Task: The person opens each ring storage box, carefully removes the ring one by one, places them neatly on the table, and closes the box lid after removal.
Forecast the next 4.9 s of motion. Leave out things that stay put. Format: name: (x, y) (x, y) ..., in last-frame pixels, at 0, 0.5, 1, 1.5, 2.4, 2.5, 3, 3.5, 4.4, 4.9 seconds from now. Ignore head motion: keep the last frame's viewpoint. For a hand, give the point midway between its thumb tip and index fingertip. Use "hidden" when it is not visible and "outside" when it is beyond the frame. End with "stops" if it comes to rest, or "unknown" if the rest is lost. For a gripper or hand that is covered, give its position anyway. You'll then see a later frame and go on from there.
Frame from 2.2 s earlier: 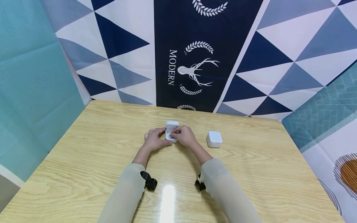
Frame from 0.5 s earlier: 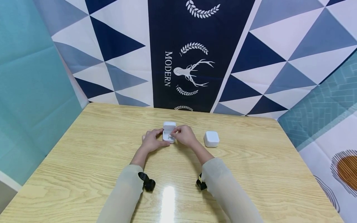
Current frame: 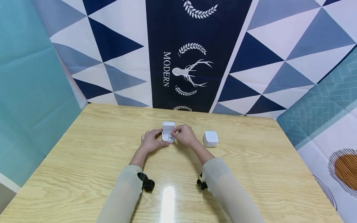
small metal ring: (170, 137) (171, 137) (172, 137) (171, 138) (170, 139) (170, 139) (169, 141) (167, 143) (166, 145) (165, 147)
right hand: (177, 134) (178, 135) (179, 136) (178, 136) (177, 138) (176, 138) (176, 140) (174, 141) (173, 144) (172, 146)

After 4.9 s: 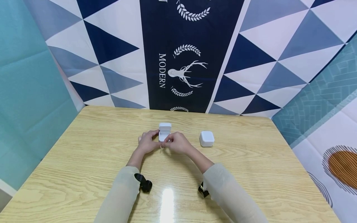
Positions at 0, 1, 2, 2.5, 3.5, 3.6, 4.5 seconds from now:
small metal ring: (161, 147) (159, 150) (157, 152) (156, 153) (155, 154) stops
right hand: (168, 146) (167, 147) (164, 150) (164, 150) (162, 152) stops

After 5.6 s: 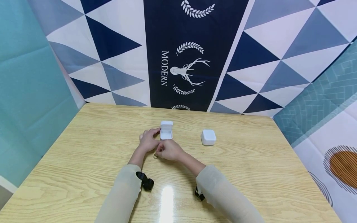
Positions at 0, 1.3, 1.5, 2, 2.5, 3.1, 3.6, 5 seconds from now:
right hand: (162, 155) (161, 155) (161, 155) (162, 153) (167, 149) (171, 143) (176, 138) (179, 125)

